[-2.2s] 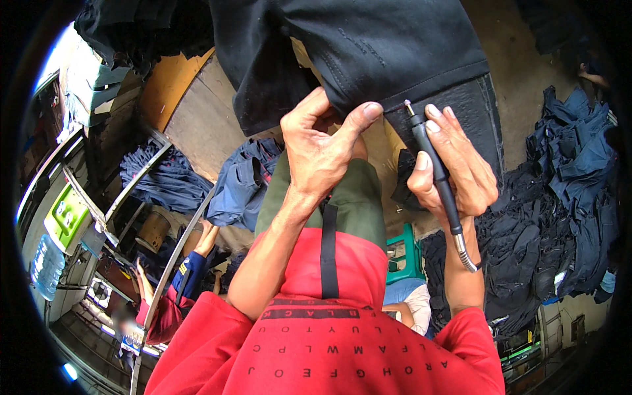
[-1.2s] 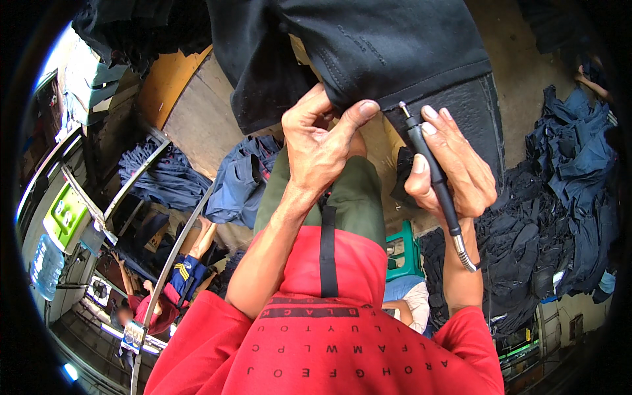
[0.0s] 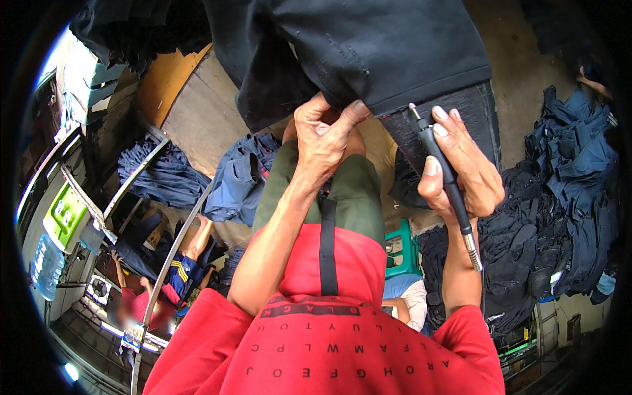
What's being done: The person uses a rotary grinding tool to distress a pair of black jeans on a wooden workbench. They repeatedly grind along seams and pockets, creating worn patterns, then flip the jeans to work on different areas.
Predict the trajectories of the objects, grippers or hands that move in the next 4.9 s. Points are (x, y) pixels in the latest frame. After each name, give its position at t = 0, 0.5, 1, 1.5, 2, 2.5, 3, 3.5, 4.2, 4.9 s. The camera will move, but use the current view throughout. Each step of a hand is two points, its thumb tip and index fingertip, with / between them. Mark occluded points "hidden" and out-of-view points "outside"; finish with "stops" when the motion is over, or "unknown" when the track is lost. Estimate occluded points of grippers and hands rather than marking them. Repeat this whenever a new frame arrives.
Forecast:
rotary grinding tool: (445, 174) (444, 172) (451, 168) (458, 165) (465, 162) (473, 158) (488, 157) (471, 160) (478, 159) (459, 179)
black denim jean shorts: (354, 46) (353, 47) (353, 51) (352, 49) (349, 47) (349, 38) (346, 33) (344, 34) (345, 39) (350, 47)
left hand: (364, 106)/(363, 98) (364, 106)/(363, 98) (363, 105)/(361, 101) (361, 107)/(360, 97) (360, 107)/(359, 94) (358, 107)/(356, 96) (351, 99)/(354, 94) (349, 103)/(355, 94) (352, 98)/(358, 96) (358, 108)/(360, 98)
right hand: (438, 151)/(439, 122) (437, 149)/(440, 121) (445, 149)/(451, 116) (452, 143)/(462, 111) (459, 138)/(470, 112) (466, 134)/(479, 110) (484, 132)/(497, 108) (466, 142)/(475, 110) (473, 138)/(483, 110) (451, 156)/(457, 125)

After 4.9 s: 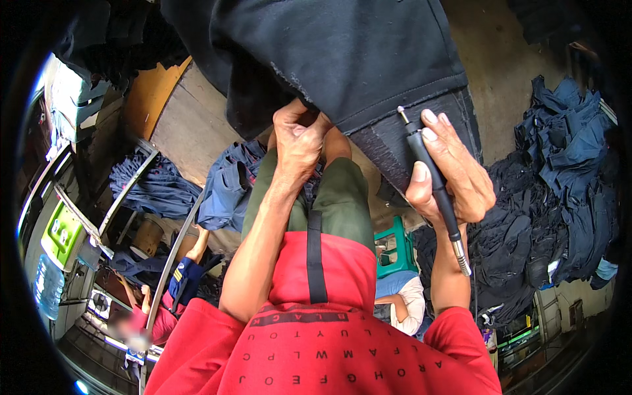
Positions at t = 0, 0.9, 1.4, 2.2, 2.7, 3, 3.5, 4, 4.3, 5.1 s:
rotary grinding tool: (434, 179) (451, 159) (415, 177) (413, 176) (398, 181) (406, 180) (411, 178) (497, 188) (493, 188) (491, 165)
black denim jean shorts: (321, 49) (322, 44) (326, 44) (329, 48) (326, 46) (326, 45) (327, 46) outside outside (367, 49)
left hand: (332, 111)/(334, 100) (335, 101)/(334, 92) (340, 101)/(340, 91) (341, 99)/(341, 89) (344, 101)/(343, 87) (343, 100)/(343, 87) (342, 99)/(343, 89) (199, 110)/(180, 81) outside outside
right hand: (425, 155)/(429, 123) (443, 137)/(454, 107) (410, 157)/(413, 123) (408, 155)/(412, 121) (391, 161)/(388, 131) (396, 158)/(396, 128) (402, 153)/(406, 124) (513, 153)/(505, 137) (511, 144)/(509, 136) (476, 122)/(488, 119)

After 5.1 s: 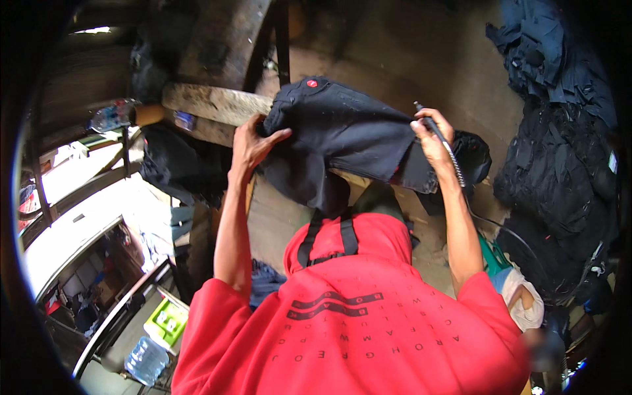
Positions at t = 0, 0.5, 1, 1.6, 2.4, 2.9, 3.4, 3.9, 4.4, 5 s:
rotary grinding tool: (440, 136) (519, 135) (348, 149) (383, 146) (302, 151) (298, 154) (299, 152) (300, 150) (302, 147) (301, 140)
black denim jean shorts: (336, 133) (446, 146) (309, 121) (317, 122) (304, 115) (304, 113) stops
left hand: (286, 128)/(271, 112) (400, 143)/(385, 132) (270, 88)/(260, 75) (306, 135)/(279, 121) (290, 147)/(263, 132) (286, 150)/(264, 131) (291, 149)/(265, 132) (293, 150)/(263, 132) stops
right hand: (412, 123)/(416, 116) (506, 107)/(511, 102) (337, 155)/(333, 141) (358, 126)/(361, 119) (298, 146)/(285, 137) (294, 150)/(284, 141) (294, 149)/(285, 140) (297, 147)/(286, 137) (299, 145)/(288, 134) (297, 137)/(287, 126)

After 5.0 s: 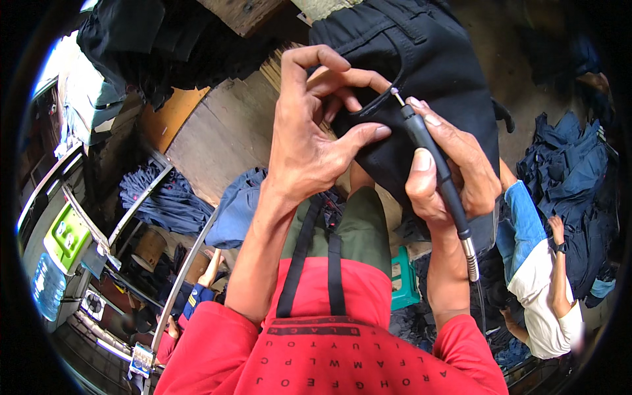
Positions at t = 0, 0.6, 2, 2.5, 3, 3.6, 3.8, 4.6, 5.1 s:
rotary grinding tool: (440, 168) (440, 169) (472, 227) (463, 191) (475, 192) (449, 218) (444, 225) (445, 228) (476, 186)
black denim jean shorts: (434, 87) (436, 89) (435, 121) (419, 100) (427, 119) (433, 127) (438, 131) (449, 120) (432, 107)
left hand: (387, 135)/(340, 64) (384, 142)/(337, 72) (391, 86)/(392, 21) (397, 77)/outside (394, 41)/(375, 18) (384, 63)/(392, 73) (395, 94)/(401, 94) (411, 59)/(365, 1) (399, 59)/(286, 3)
right hand: (428, 146)/(434, 113) (424, 147)/(437, 113) (457, 193)/(490, 184) (442, 165)/(465, 150) (466, 172)/(504, 171) (448, 201)/(486, 208) (445, 206)/(483, 208) (439, 207)/(469, 204) (469, 146)/(475, 129)

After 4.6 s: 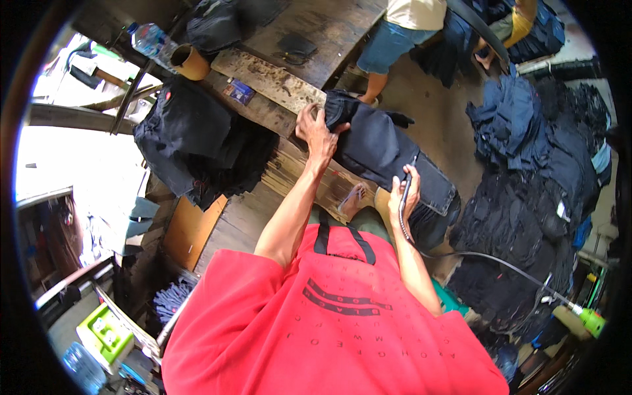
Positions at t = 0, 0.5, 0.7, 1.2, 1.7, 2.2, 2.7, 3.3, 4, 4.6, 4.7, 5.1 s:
rotary grinding tool: (407, 188) (394, 153) (403, 154) (390, 158) (371, 159) (368, 159) (370, 160) (375, 161) (376, 157) (377, 159) stops
black denim jean shorts: (373, 140) (361, 138) (357, 138) (355, 137) (352, 131) (348, 130) (349, 132) stops
left hand: (348, 127)/(321, 111) (344, 129)/(296, 122) (342, 144)/(309, 149) (341, 146)/(301, 145) (339, 140)/(312, 129) (340, 135)/(312, 127) (342, 136)/(313, 128) stops
right hand: (397, 181)/(408, 169) (379, 140)/(378, 134) (392, 138)/(386, 131) (379, 153)/(377, 142) (362, 153)/(356, 144) (358, 154)/(353, 144) (361, 155)/(356, 146) (367, 158)/(361, 148) (367, 153)/(362, 143) (368, 155)/(362, 145) stops

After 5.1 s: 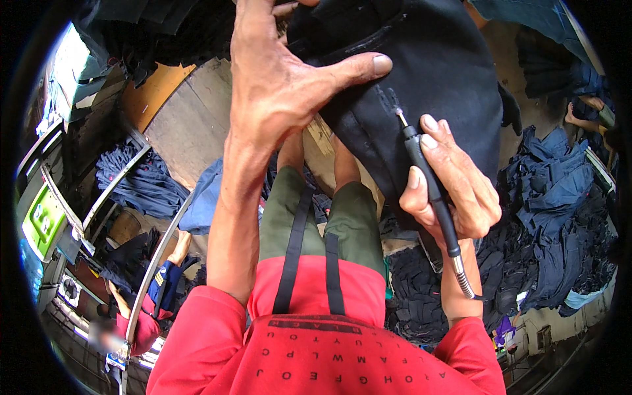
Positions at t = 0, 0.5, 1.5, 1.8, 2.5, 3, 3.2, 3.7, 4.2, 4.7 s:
rotary grinding tool: (433, 188) (443, 196) (441, 205) (440, 196) (461, 225) (447, 215) (444, 212) (447, 214) (452, 218) (456, 220)
black denim jean shorts: (423, 79) (432, 87) (432, 103) (432, 93) (447, 106) (435, 118) stops
left hand: (397, 68)/outside (412, 83)/outside (404, 88)/(311, 10) (411, 72)/outside (408, 24)/outside (409, 174)/(433, 93) (409, 175)/(440, 91) (416, 184)/(438, 94) (419, 186)/(442, 94) unknown
right hand: (419, 158)/(426, 133) (431, 163)/(439, 139) (431, 177)/(439, 153) (431, 168)/(437, 146) (454, 195)/(463, 177) (437, 188)/(443, 173) (433, 188)/(439, 172) (437, 190)/(442, 176) (442, 194)/(449, 178) (448, 197)/(454, 182)

